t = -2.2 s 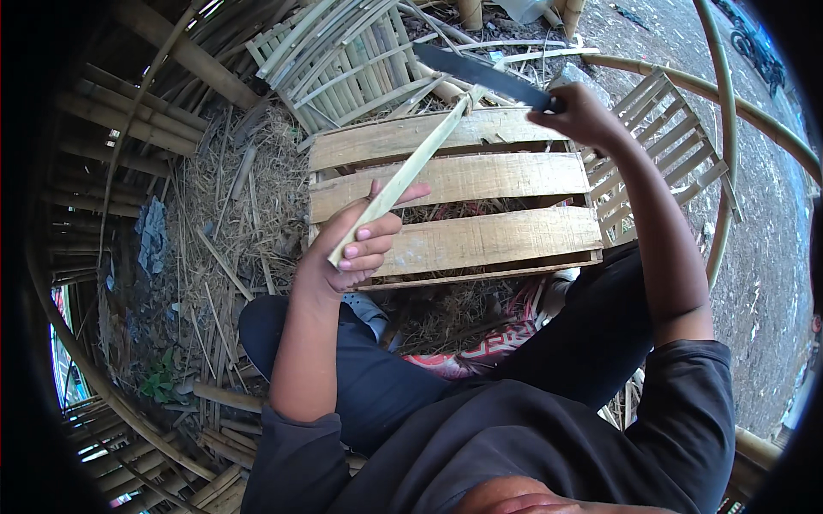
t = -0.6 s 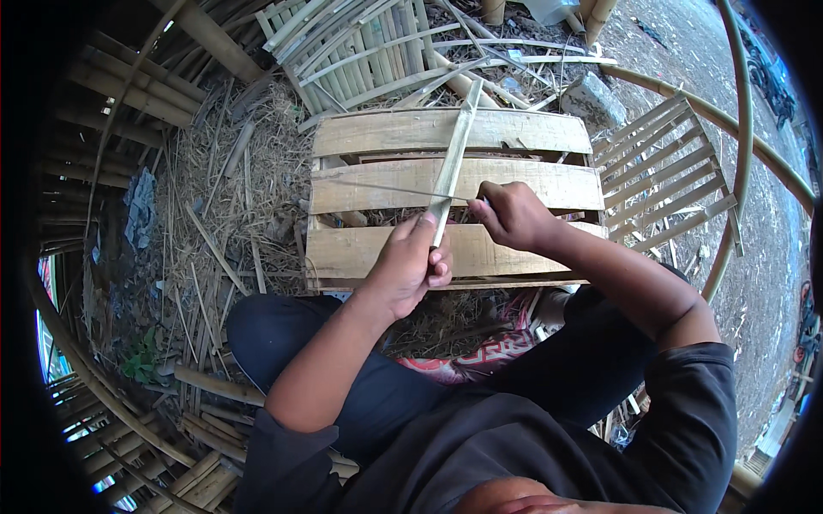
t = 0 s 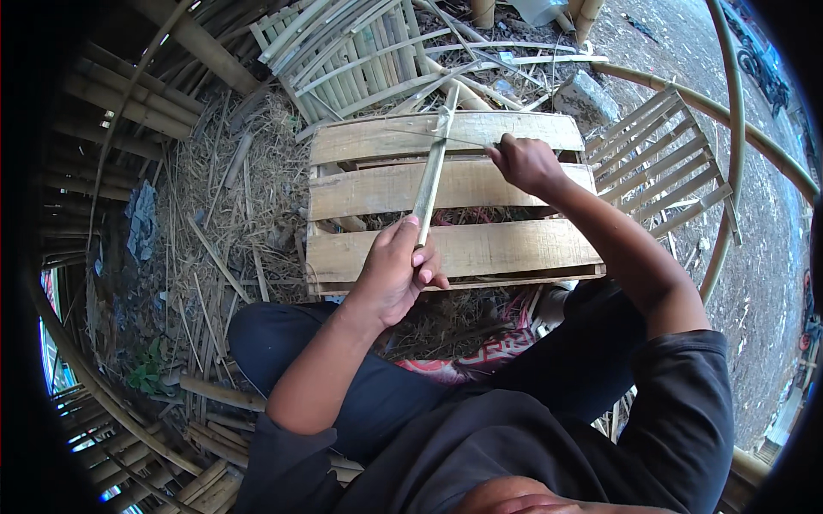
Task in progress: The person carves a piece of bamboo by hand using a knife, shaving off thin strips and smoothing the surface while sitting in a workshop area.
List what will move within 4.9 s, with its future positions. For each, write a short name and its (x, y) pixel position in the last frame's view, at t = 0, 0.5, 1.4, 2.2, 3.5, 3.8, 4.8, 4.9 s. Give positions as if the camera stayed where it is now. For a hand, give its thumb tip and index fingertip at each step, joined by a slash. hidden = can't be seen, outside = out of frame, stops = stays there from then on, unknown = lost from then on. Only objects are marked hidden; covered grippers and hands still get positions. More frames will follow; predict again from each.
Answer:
flat pale bamboo strip: (435, 164) (421, 169) (441, 173) (430, 183) (465, 180) stops
large knife with black handle: (463, 141) (439, 164) (436, 180) (445, 166) (481, 151) (451, 165) (465, 165) (484, 131)
left hand: (414, 218)/(423, 237) (398, 204)/(429, 221) (419, 220)/(430, 248) (406, 219)/(407, 237) (431, 222)/(437, 251) (428, 228)/(433, 254) stops
right hand: (480, 150)/(501, 156) (470, 175)/(493, 177) (466, 196)/(489, 198) (462, 173)/(490, 188) (500, 140)/(513, 160) (495, 146)/(511, 169) (507, 136)/(521, 151) (511, 128)/(527, 148)

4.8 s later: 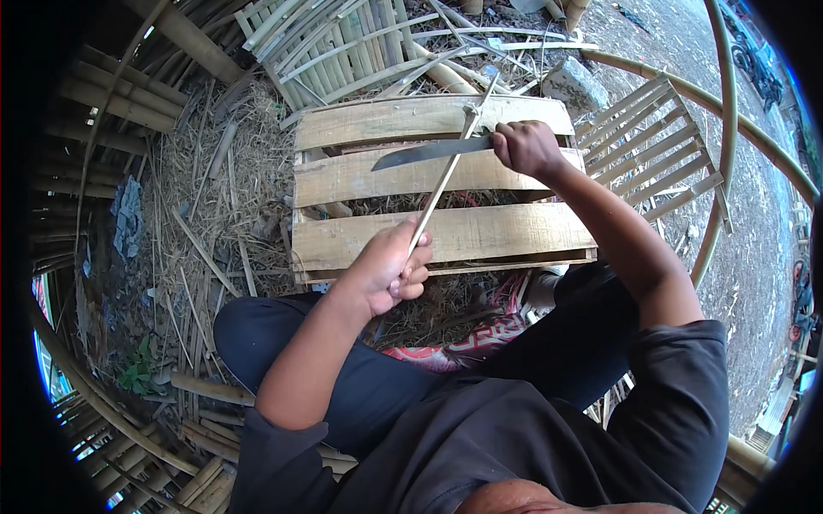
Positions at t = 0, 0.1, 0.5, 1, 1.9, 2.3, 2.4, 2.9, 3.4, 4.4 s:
flat pale bamboo strip: (451, 164) (457, 162) (453, 163) (461, 162) (463, 166) (449, 162) (448, 161) (447, 161) (380, 144) (352, 115)
large knife with black handle: (457, 146) (476, 113) (492, 92) (479, 105) (493, 99) (471, 105) (487, 96) (501, 86) (508, 98) (477, 151)
left hand: (414, 214)/(421, 240) (415, 213)/(422, 239) (418, 216)/(424, 243) (428, 220)/(434, 253) (424, 220)/(430, 250) (417, 212)/(421, 240) (415, 211)/(421, 239) (416, 209)/(422, 238) (375, 195)/(390, 216) (307, 130)/(358, 145)
right hand: (501, 118)/(514, 133) (505, 111)/(520, 131) (500, 104)/(503, 112) (473, 127)/(510, 133) (479, 117)/(504, 132) (495, 105)/(506, 136) (503, 97)/(503, 132) (498, 101)/(511, 123) (517, 111)/(535, 121) (513, 152)/(513, 144)

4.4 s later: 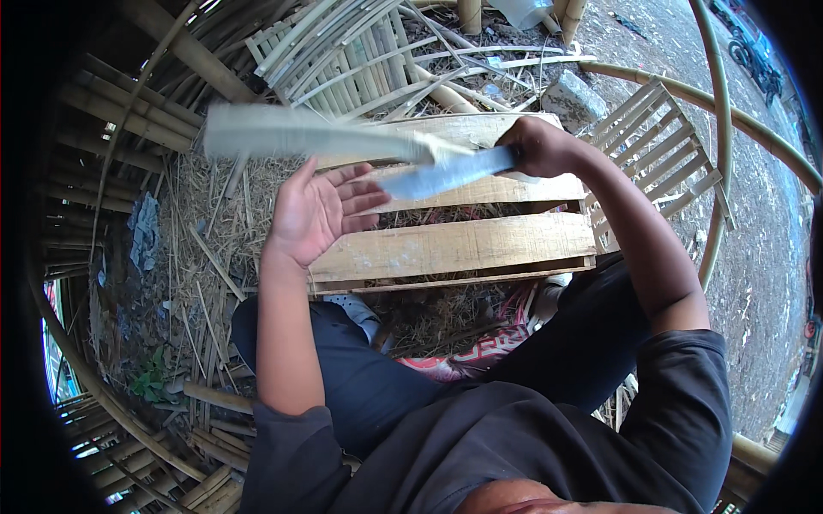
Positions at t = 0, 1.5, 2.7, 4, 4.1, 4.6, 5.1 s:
flat pale bamboo strip: (354, 139) (428, 218) (426, 223) (422, 228) (426, 225) (426, 235) (429, 236)
large knife with black handle: (469, 167) (492, 133) (458, 157) (463, 148) (489, 131) (496, 140) (462, 161)
left hand: (312, 153)/(359, 166) (427, 229)/(426, 219) (418, 232)/(426, 226) (415, 236)/(427, 239) (418, 232)/(429, 236) (434, 247)/(433, 229) (433, 247)/(430, 233)
right hand: (503, 166)/(503, 159) (499, 133)/(520, 158) (474, 148)/(496, 176) (479, 140)/(502, 170) (498, 128)/(514, 161) (499, 136)/(519, 167) (477, 157)/(499, 191)

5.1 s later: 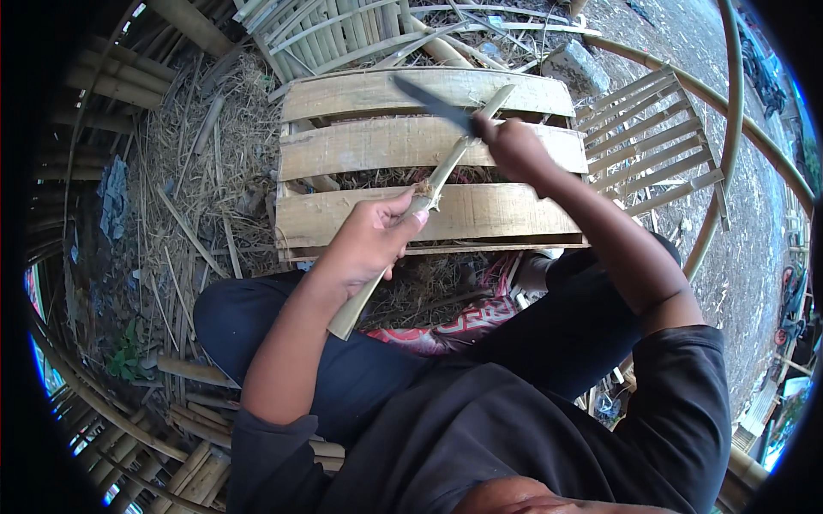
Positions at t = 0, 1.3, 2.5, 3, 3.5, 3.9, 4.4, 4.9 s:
flat pale bamboo strip: (422, 200) (410, 187) (403, 197) (410, 194) (413, 190) (419, 189) (428, 182) (437, 181)
large knife with black handle: (460, 118) (504, 89) (480, 99) (441, 123) (443, 127) (474, 103) (473, 112) (451, 130)
left hand: (427, 214)/(421, 196) (395, 196)/(413, 199) (394, 211)/(406, 197) (400, 205)/(407, 193) (402, 199)/(418, 198) (410, 191)/(427, 194) (424, 185)/(437, 195) (433, 183)/(441, 197)
right hand: (478, 116)/(497, 155) (508, 95)/(525, 130) (486, 104)/(507, 146) (455, 124)/(485, 160) (453, 130)/(472, 166) (485, 104)/(497, 147) (480, 105)/(496, 151) (458, 125)/(492, 170)

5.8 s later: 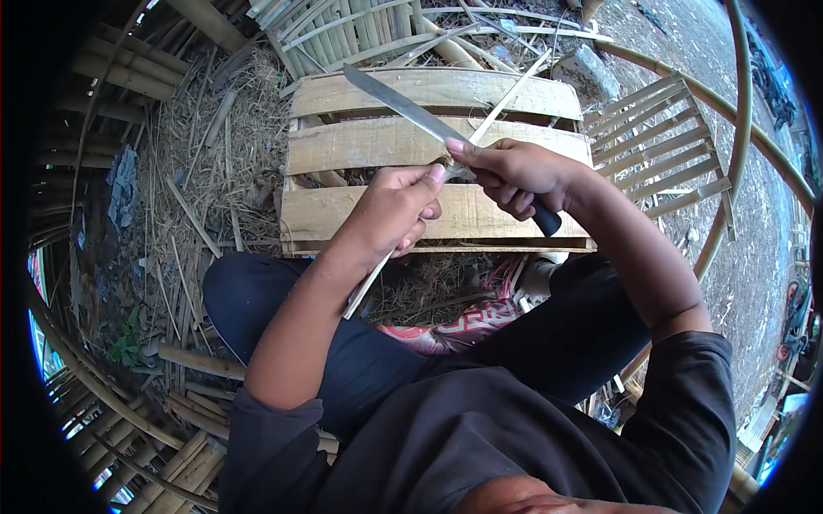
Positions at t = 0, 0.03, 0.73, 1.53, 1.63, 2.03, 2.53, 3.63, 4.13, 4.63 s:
flat pale bamboo strip: (446, 171) (445, 170) (373, 128) (303, 140) (312, 138) (345, 141) (404, 168) (412, 191) (401, 187) (411, 199)
large knife with black handle: (446, 135) (445, 134) (502, 91) (589, 77) (531, 106) (583, 98) (435, 140) (469, 140) (465, 137) (493, 114)
left hand: (439, 169)/(440, 197) (440, 169)/(440, 197) (374, 135)/(366, 116) (290, 130)/(301, 165) (299, 133)/(307, 168) (328, 148)/(356, 150) (388, 169)/(421, 197) (400, 195)/(425, 225) (385, 190)/(413, 220) (395, 198)/(424, 229)
right hand: (449, 146)/(497, 179) (449, 145)/(499, 177) (503, 116)/(524, 129) (587, 98)/(591, 101) (565, 119)/(568, 120) (572, 103)/(568, 94) (478, 164)/(479, 149) (504, 151)/(513, 160) (493, 147)/(506, 156) (522, 132)/(527, 137)

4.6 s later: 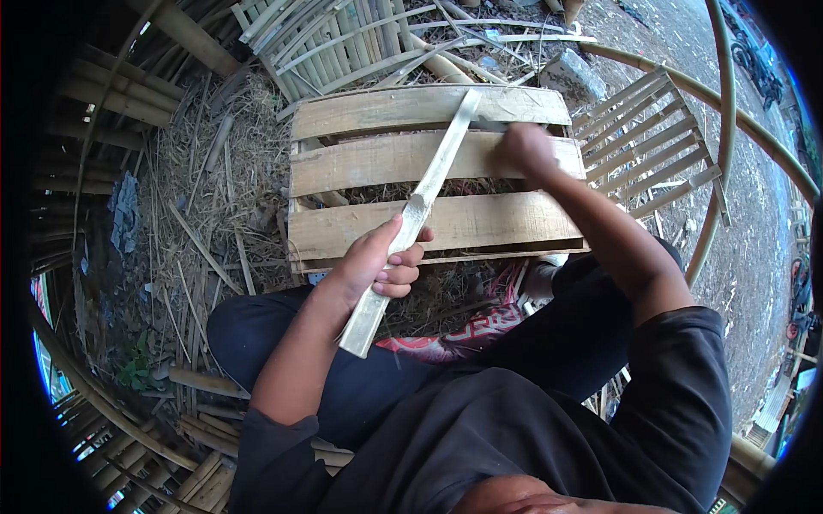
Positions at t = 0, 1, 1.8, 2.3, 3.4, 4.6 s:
large knife with black handle: (486, 126) (498, 123) (526, 102) (463, 149) (487, 127) (473, 116)
left hand: (399, 214)/(429, 242) (395, 214)/(409, 236) (395, 229)/(403, 259) (386, 229)/(389, 256) (387, 236)/(391, 264) (391, 228)/(397, 249)
right hand: (515, 142)/(520, 146) (511, 117)/(535, 149) (531, 112)/(553, 135) (479, 147)/(505, 172) (515, 135)/(528, 141) (496, 122)/(519, 137)

